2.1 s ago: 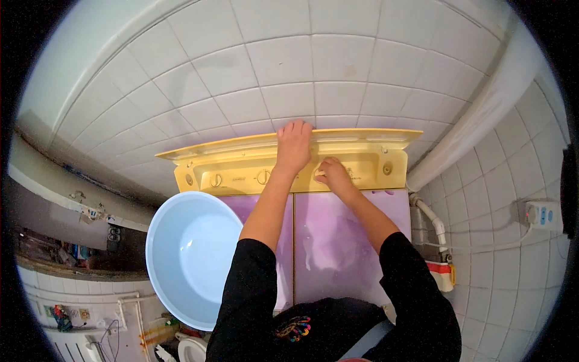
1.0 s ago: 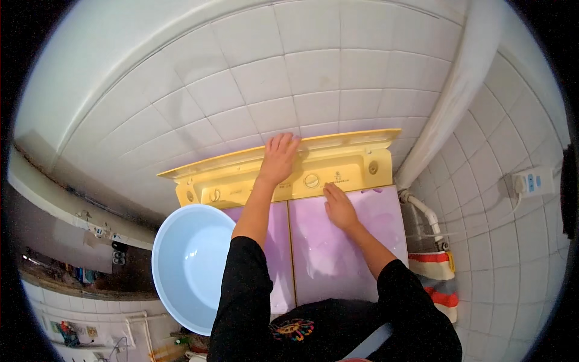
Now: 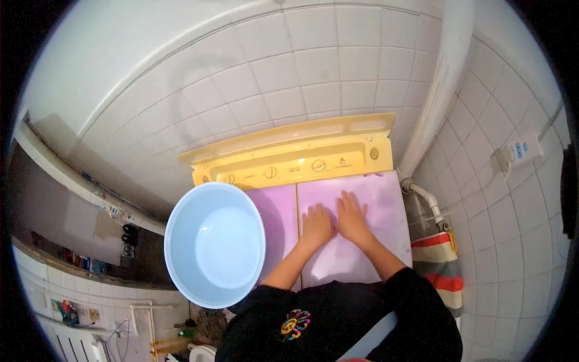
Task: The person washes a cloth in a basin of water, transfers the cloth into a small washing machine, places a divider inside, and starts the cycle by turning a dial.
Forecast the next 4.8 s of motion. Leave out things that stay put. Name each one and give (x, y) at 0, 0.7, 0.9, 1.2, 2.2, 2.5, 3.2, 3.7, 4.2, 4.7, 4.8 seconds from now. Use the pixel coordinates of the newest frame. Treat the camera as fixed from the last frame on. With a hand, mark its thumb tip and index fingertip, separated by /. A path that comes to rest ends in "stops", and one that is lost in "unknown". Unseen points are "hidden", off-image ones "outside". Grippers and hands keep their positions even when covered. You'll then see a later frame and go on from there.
left hand: (331, 227)/(323, 208) (331, 275)/(325, 242) (331, 274)/(325, 241) (331, 274)/(325, 243) (325, 283)/(318, 258) (327, 282)/(319, 256) (326, 281)/(317, 255) (325, 285)/(315, 254) stops

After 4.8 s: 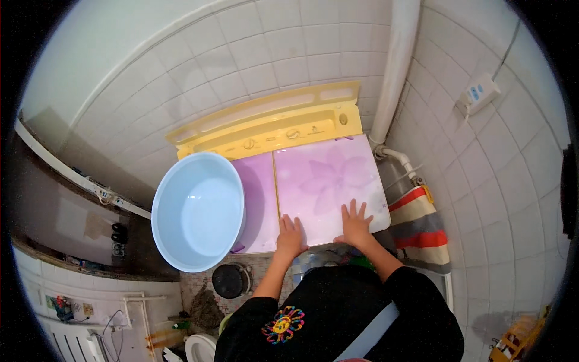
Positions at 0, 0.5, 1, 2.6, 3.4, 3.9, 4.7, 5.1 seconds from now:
green detergent pouch: (359, 268) (359, 268) (359, 268) (359, 268) (345, 273) (344, 265) (365, 251) (360, 252)
left hand: (308, 249)/(295, 217) (307, 248)/(295, 216) (308, 249)/(294, 218) (360, 271)/(360, 245) (347, 296)/(344, 279) (348, 291)/(346, 276) (352, 276)/(350, 259) (354, 276)/(352, 257)
right hand: (336, 242)/(347, 205) (336, 242)/(346, 206) (368, 238)/(360, 206) (375, 266)/(386, 242) (348, 290)/(356, 285) (349, 271)/(351, 273) (370, 245)/(369, 241) (387, 242)/(379, 242)

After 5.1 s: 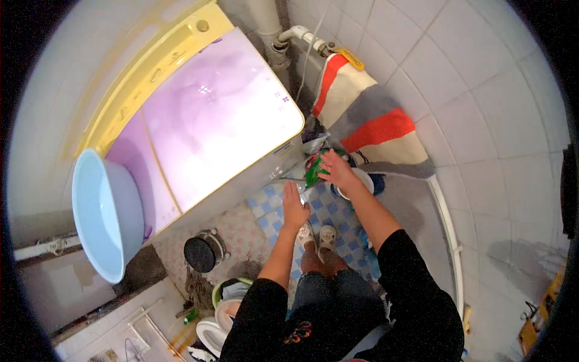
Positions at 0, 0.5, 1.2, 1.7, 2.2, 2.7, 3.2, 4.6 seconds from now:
left hand: (304, 204)/(291, 182) (264, 204)/(247, 173) (204, 197)/(172, 173) (210, 192)/(184, 170) unknown
right hand: (330, 149)/(323, 151) (286, 121)/(295, 106) (209, 157)/(229, 118) unknown

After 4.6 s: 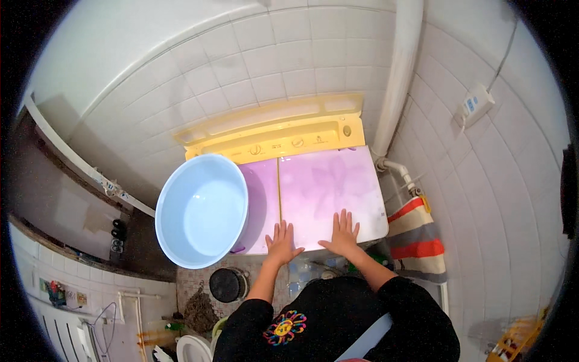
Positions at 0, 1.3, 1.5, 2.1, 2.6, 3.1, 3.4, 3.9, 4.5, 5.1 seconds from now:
left hand: (302, 250)/(289, 225) (302, 247)/(292, 222) (301, 246)/(293, 222) (300, 240)/(296, 223) (300, 241)/(298, 221) (298, 235)/(294, 222) (305, 211)/(303, 199) (299, 162)/(297, 157) (298, 145)/(292, 144) (298, 146)/(296, 141)
right hand: (321, 243)/(340, 213) (327, 246)/(336, 214) (328, 246)/(336, 215) (328, 247)/(337, 215) (343, 223)/(355, 192) (346, 224)/(359, 193) (336, 189)/(346, 170) stops

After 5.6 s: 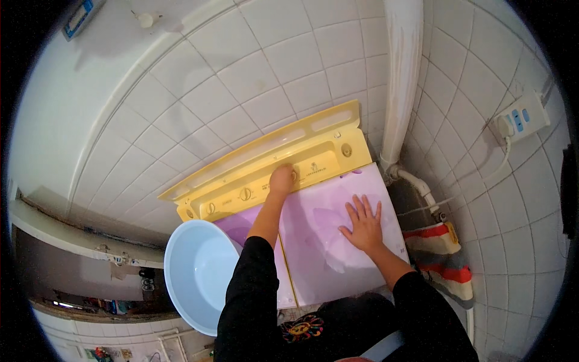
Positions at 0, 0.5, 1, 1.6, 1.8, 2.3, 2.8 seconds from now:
left hand: (294, 173)/(293, 172) (292, 179)/(287, 179) (290, 182)/(286, 181) (287, 182)/(286, 177) (289, 183)/(289, 175) stops

